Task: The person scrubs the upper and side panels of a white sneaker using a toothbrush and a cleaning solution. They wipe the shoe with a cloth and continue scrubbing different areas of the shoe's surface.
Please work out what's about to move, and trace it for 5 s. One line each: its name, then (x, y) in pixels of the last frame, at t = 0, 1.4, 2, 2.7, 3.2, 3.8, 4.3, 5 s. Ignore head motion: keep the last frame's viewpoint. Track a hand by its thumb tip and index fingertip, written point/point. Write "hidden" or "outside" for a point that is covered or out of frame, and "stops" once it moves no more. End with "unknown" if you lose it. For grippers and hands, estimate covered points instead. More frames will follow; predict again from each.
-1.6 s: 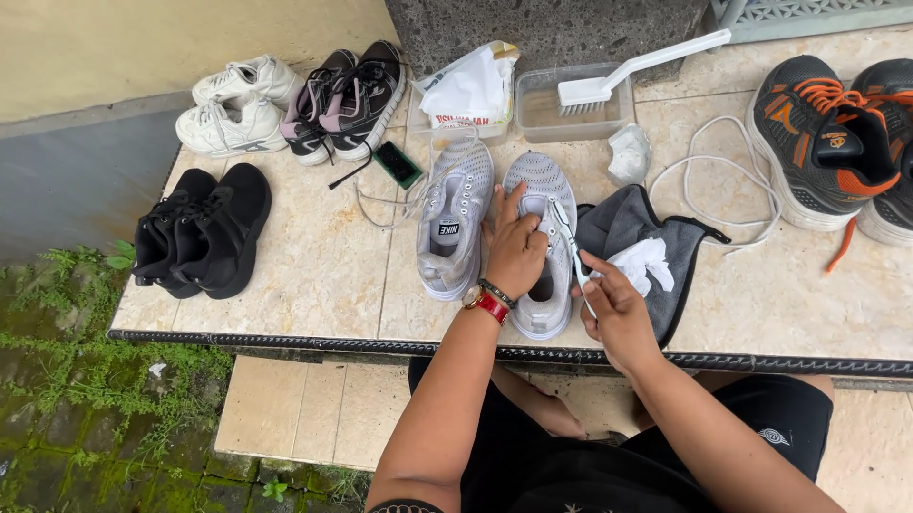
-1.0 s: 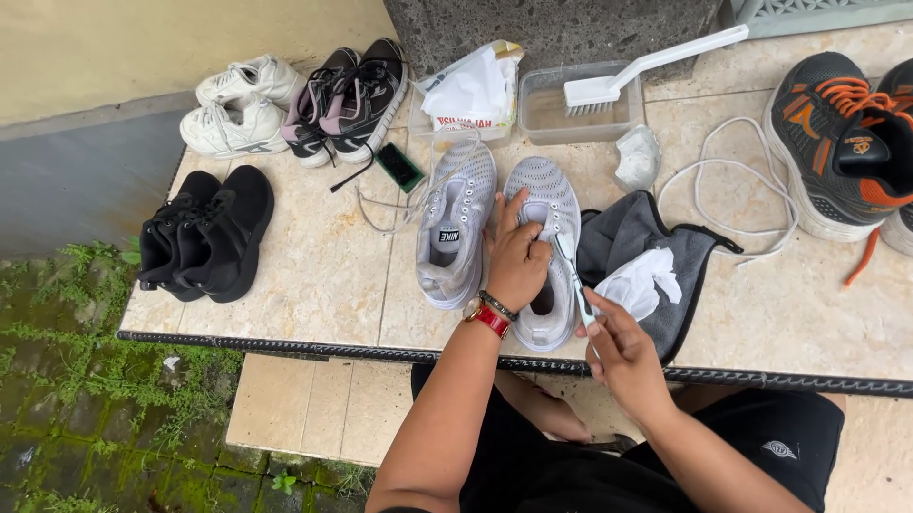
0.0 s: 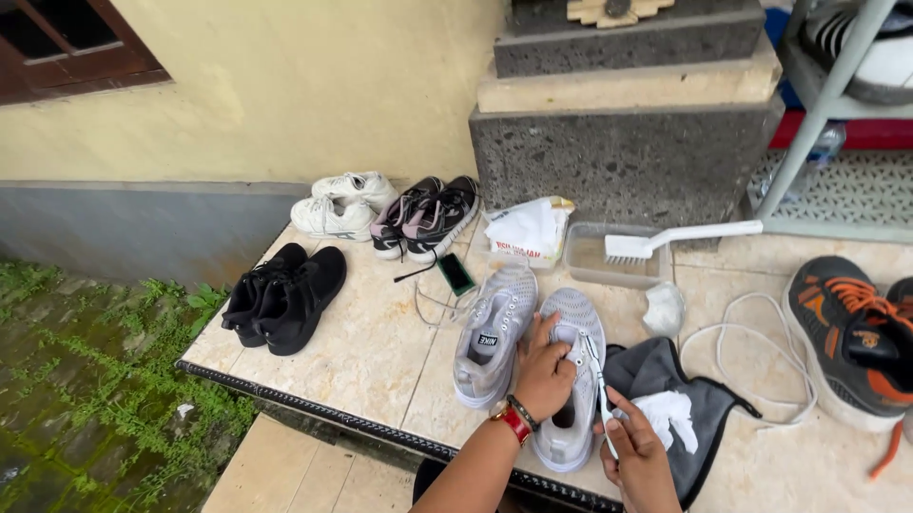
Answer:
toothbrush: (602, 389) (598, 395) (596, 381) (599, 400) (600, 392) (597, 375) (598, 379) (602, 370)
left hand: (568, 360)/(575, 366) (569, 354)/(579, 362) (568, 354)/(572, 366) (569, 356)/(576, 366) (570, 352)/(578, 362) (570, 357)/(577, 350) (569, 354)/(578, 359) (569, 353)/(581, 345)
right hand: (612, 415)/(611, 392) (608, 442)/(606, 406) (605, 421)/(604, 387) (610, 444)/(609, 410) (610, 433)/(610, 401) (609, 414)/(606, 383) (606, 417)/(607, 386) (608, 401)/(609, 373)

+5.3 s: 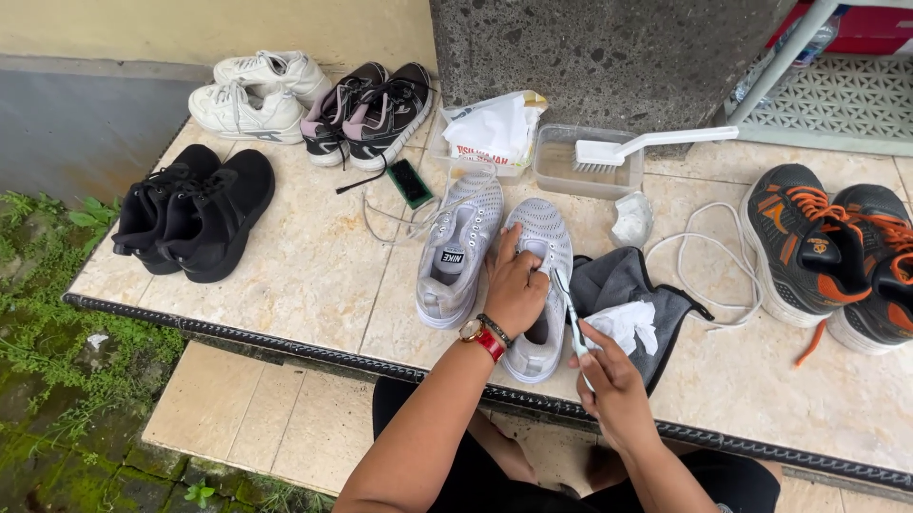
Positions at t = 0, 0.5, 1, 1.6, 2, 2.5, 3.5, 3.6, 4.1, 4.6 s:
toothbrush: (572, 318) (590, 332) (619, 284) (592, 286) (599, 307) (588, 281) (605, 252) (606, 251) (614, 252) (610, 260)
white-gray mesh sneaker: (538, 286) (537, 286) (540, 282) (551, 260) (549, 261) (549, 262) (557, 259) stops
dark gray cloth: (631, 309) (629, 313) (626, 324) stops
left hand: (539, 272)/(542, 274) (538, 271)/(538, 280) (534, 266)/(538, 274) (551, 255)/(545, 264) (545, 254)/(546, 263) (541, 261)/(540, 266) (550, 260)/(544, 261) stops
right hand: (585, 355)/(580, 324) (603, 373)/(600, 336) (633, 324)/(626, 292) (614, 320)/(606, 293) (627, 344)/(616, 315) (609, 325)/(601, 289) (607, 255)/(610, 250) (609, 255)/(614, 250) (617, 250)/(622, 252) (609, 258)/(613, 259)

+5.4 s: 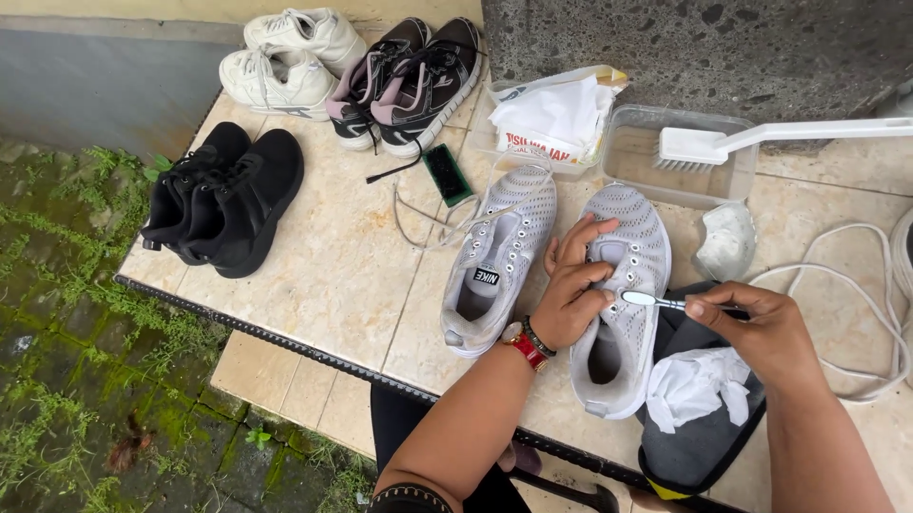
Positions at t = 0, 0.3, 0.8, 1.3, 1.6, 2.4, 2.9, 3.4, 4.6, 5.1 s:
toothbrush: (680, 305) (680, 308) (670, 308) (677, 303) (671, 308) (683, 293) (687, 279) (729, 284) (693, 298) (689, 302)
left hand: (607, 300)/(601, 300) (608, 300)/(601, 299) (607, 300)/(597, 303) (606, 298)/(598, 301) (603, 298)/(596, 303) (606, 298)/(602, 299) (609, 302)/(601, 302) (632, 296)/(624, 295) (621, 288)/(601, 258) (622, 283)/(603, 249)
right hand: (690, 307)/(695, 306) (688, 309)/(690, 308) (669, 308)/(678, 306) (674, 304)/(686, 302) (667, 308)/(676, 308) (682, 295)/(688, 295) (689, 282)/(697, 282) (734, 289)/(730, 290) (710, 311)/(706, 300) (707, 314)/(706, 305)

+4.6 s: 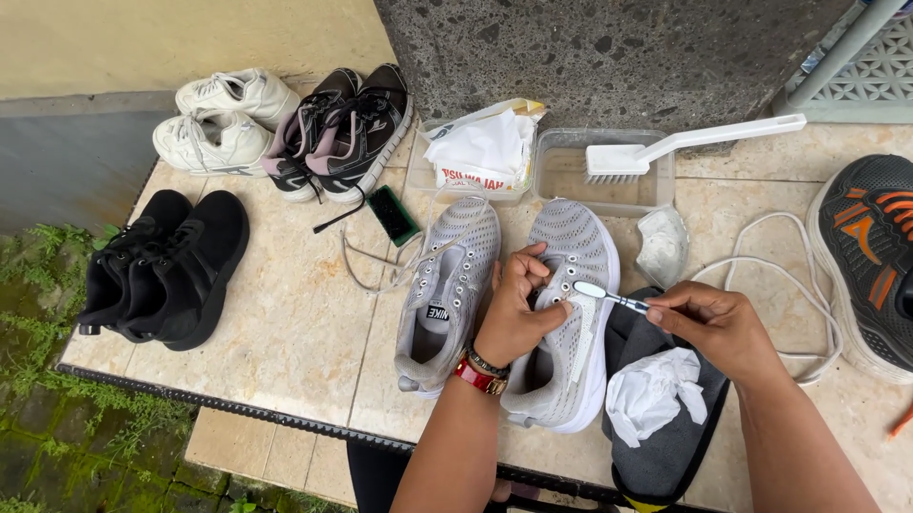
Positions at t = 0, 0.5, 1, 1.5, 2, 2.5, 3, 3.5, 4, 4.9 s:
toothbrush: (638, 306) (635, 310) (628, 303) (632, 308) (627, 305) (647, 290) (635, 311) (635, 313) (639, 305) (659, 269)
right hand: (654, 316)/(649, 306) (652, 320)/(650, 311) (639, 311)/(638, 304) (645, 317)/(643, 308) (639, 314)/(639, 308) (659, 302)/(661, 296) (649, 320)/(651, 316) (648, 324)/(649, 316) (653, 318)/(655, 308) (672, 282)/(676, 280)

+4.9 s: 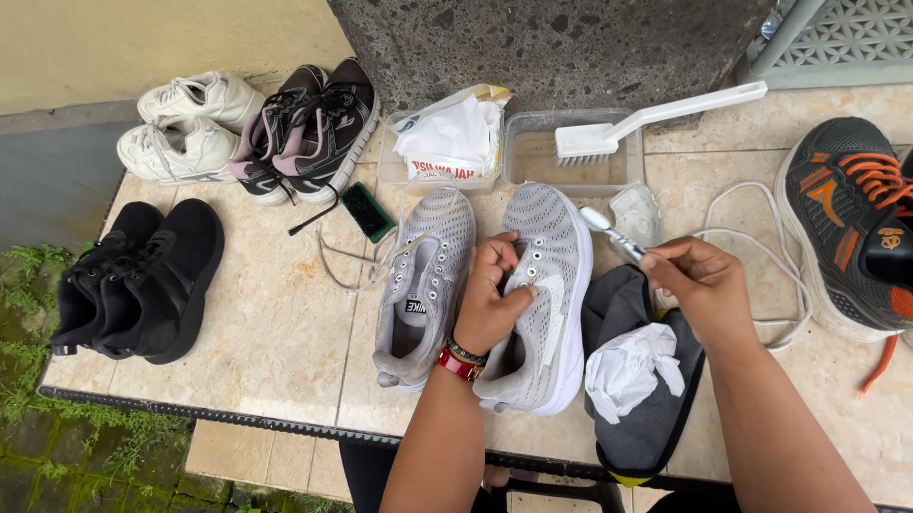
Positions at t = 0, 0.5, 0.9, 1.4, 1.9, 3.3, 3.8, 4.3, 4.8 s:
toothbrush: (633, 249) (684, 218) (707, 218) (732, 230) (717, 239) (723, 223) (671, 254) stops
left hand: (529, 291)/(514, 267) (521, 295)/(547, 270) (530, 289)/(543, 276) (530, 290)/(544, 273) (531, 289)/(545, 274) (533, 291)/(541, 271) (534, 293)/(531, 274) (526, 291)/(519, 274) (525, 293)/(516, 277)
right hand: (646, 261)/(650, 259) (691, 245)/(688, 220) (742, 233)/(754, 225) (770, 222)/(773, 226) (751, 228)/(763, 232) (800, 215)/(778, 230) (702, 247)/(709, 248) (688, 253)/(697, 254) (690, 253)/(699, 252)

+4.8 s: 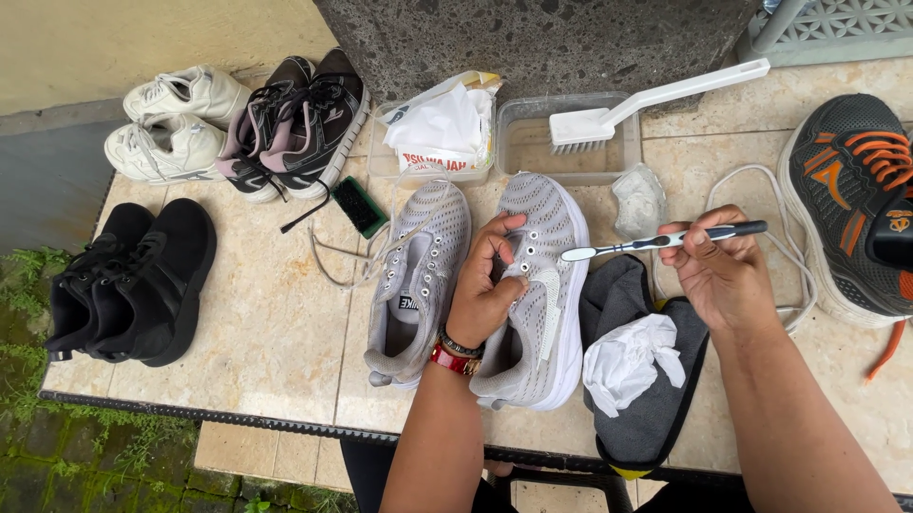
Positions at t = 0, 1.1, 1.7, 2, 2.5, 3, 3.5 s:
right hand: (689, 236)/(698, 236) (684, 236)/(692, 235) (672, 241)/(678, 244) (675, 238)/(682, 243) (676, 235)/(682, 241) (690, 238)/(698, 240) (687, 242)/(692, 246)

